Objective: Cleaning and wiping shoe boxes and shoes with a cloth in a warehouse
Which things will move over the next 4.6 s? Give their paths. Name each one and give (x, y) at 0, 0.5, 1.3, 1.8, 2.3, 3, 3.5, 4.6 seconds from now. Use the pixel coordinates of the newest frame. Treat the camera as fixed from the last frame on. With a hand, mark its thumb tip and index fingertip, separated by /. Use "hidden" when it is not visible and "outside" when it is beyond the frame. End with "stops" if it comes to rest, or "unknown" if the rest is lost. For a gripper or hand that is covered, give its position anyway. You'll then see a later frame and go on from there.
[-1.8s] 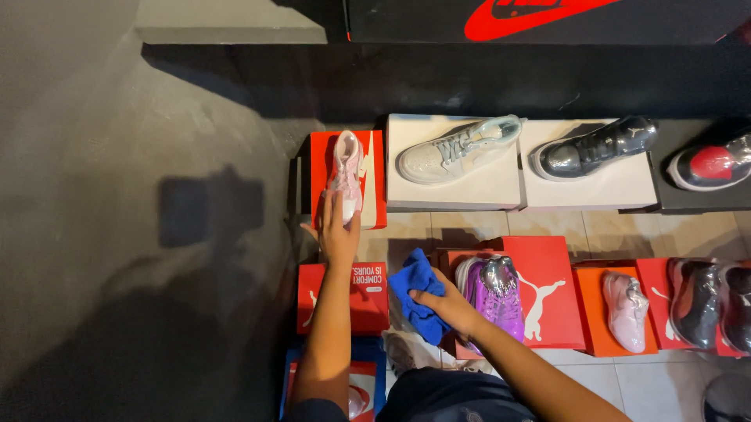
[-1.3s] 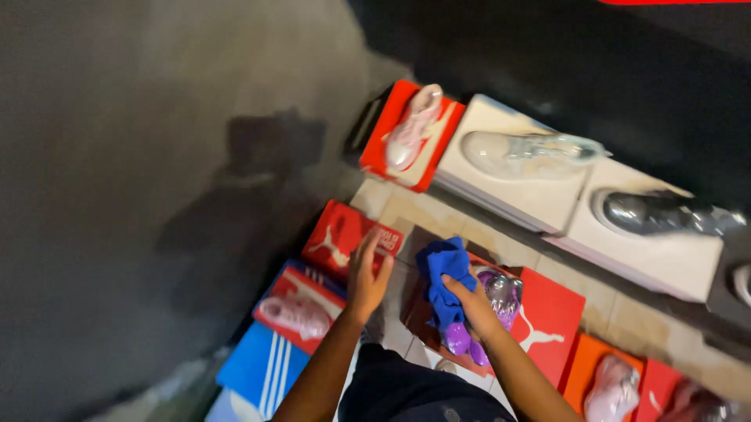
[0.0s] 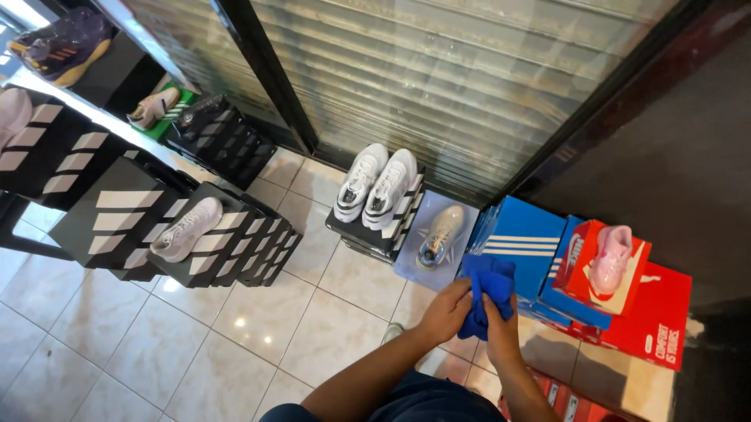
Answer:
blue cleaning cloth: (487, 293) (507, 300) (536, 310) (539, 306) (538, 309) (486, 271) (463, 268) (502, 203)
left hand: (471, 298)/(480, 282) (489, 300)/(496, 290) (522, 309)/(522, 293) (522, 310)/(522, 292) (517, 307)/(517, 289) (467, 269)/(471, 253) (443, 259)/(453, 247) (468, 221)/(455, 216)
right hand: (486, 300)/(494, 281) (504, 300)/(507, 283) (532, 307)/(537, 284) (534, 308)/(542, 281) (533, 308)/(542, 285) (481, 274)/(493, 256) (460, 272)/(470, 259) (475, 224)/(486, 202)

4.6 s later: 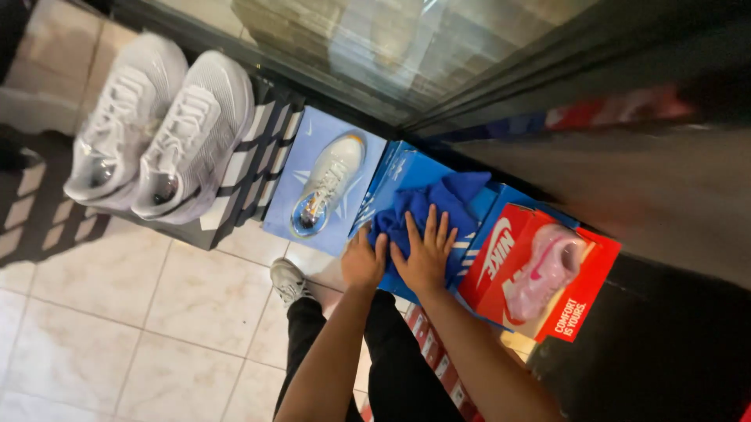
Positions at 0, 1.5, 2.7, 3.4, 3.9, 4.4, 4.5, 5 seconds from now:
blue cleaning cloth: (432, 213) (437, 148) (404, 193) (428, 193) (465, 152) (462, 151) (451, 145) (493, 185)
left hand: (386, 237)/(368, 222) (432, 144)/(420, 151) (424, 213)/(405, 184) (442, 231)/(446, 186) (410, 220)/(389, 199) (402, 212)/(385, 199) (403, 213)/(385, 200) (405, 210)/(388, 190)
right hand: (395, 244)/(410, 213) (407, 230)/(459, 212) (427, 243)/(460, 207) (449, 232)/(481, 206) (443, 136)/(460, 138) (470, 146)/(474, 149) (455, 143)/(460, 141) (495, 173)/(494, 189)

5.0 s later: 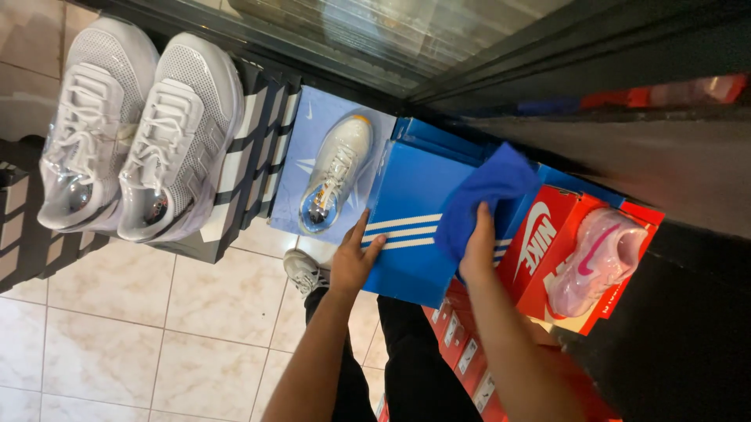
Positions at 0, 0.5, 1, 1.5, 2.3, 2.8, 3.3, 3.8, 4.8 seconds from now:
blue cleaning cloth: (483, 199) (429, 298) (367, 286) (401, 213) (478, 206) (383, 229) (349, 217) (398, 172) (560, 338)
blue Adidas shoe box: (420, 223) (424, 219) (444, 213) (440, 219) (422, 211) (424, 212) (406, 199) (397, 192) (443, 224)
left hand: (385, 235)/(367, 209) (383, 229)/(364, 204) (402, 227)/(382, 202) (384, 227)/(377, 209) (381, 218)/(375, 197) (362, 227)/(353, 191) (322, 202)/(325, 176) (327, 193)/(325, 163) (403, 222)/(375, 187)
right hand: (484, 190)/(486, 199) (454, 276)/(449, 283) (434, 276)/(446, 272) (404, 212)/(426, 180) (479, 210)/(493, 205) (378, 235)/(395, 213) (356, 200)/(356, 179) (384, 189)/(396, 157) (555, 350)/(598, 325)

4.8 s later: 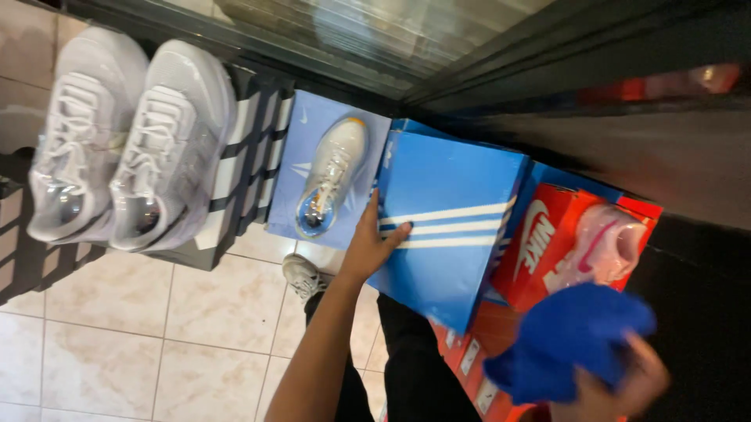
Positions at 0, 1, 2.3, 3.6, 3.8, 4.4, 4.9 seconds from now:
blue cleaning cloth: (569, 340) outside (217, 310) outside outside (460, 243) (441, 166)
blue Adidas shoe box: (446, 225) (378, 325) (261, 260) (219, 307) stops
blue Adidas shoe box: hidden (436, 214) (436, 214) (436, 214) (436, 214) (436, 214) (473, 195)
left hand: (407, 225)/(377, 189) outside/(248, 415) (214, 327)/(211, 332) outside outside (414, 263)/(393, 237) (422, 245)/(407, 221)
right hand: (565, 352)/(608, 326) outside/(373, 389) (210, 316)/(205, 290) unknown

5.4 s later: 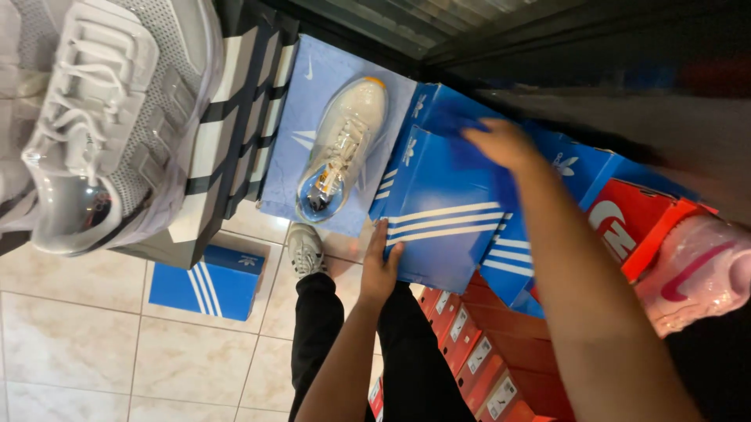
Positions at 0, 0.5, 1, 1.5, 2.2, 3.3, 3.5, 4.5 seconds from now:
blue cleaning cloth: (475, 141) (434, 174) (419, 179) (491, 229) (395, 319) (380, 195) (388, 161) (489, 193)
blue Adidas shoe box: (446, 213) (457, 214) (452, 197) (450, 203) (447, 197) (450, 207) (450, 206) (458, 186)
left hand: (405, 243)/(388, 217) (400, 244)/(389, 219) (396, 235)/(386, 210) (403, 236)/(391, 209) (390, 260)/(373, 243) (386, 204)/(377, 210) (395, 168)/(387, 166) (406, 200)/(394, 172)
right hand: (458, 136)/(473, 127) (415, 204)/(428, 177) (415, 207)/(432, 179) (505, 206)/(498, 204) (391, 298)/(387, 290) (426, 225)/(503, 204) (427, 225)/(502, 203) (477, 195)/(506, 189)

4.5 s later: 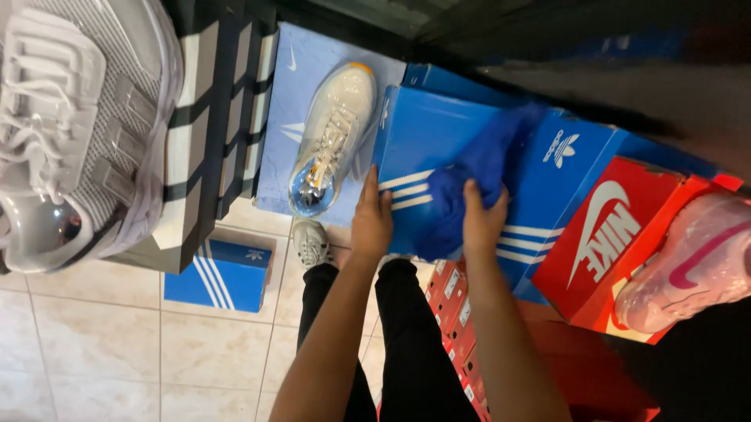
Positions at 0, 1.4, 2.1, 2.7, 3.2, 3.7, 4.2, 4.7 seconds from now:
blue cleaning cloth: (475, 182) (306, 154) (331, 100) (569, 320) (458, 161) (425, 306) (169, 359) (118, 349)
blue Adidas shoe box: (441, 176) (364, 144) (376, 141) (430, 173) (425, 160) (370, 314) (169, 378) (137, 361)
left hand: (388, 194)/(373, 166) (268, 167)/(261, 136) (260, 165)/(251, 135) (395, 172)/(357, 137) (401, 167)/(361, 141) (318, 342)/(292, 297) (164, 402)/(163, 391) (135, 386)/(137, 379)
right hand: (462, 184)/(494, 177) (299, 200)/(295, 173) (311, 133)/(332, 97) (509, 315)/(519, 283) (435, 186)/(476, 166) (405, 331)/(443, 298) (180, 383)/(178, 346) (139, 366)/(123, 337)

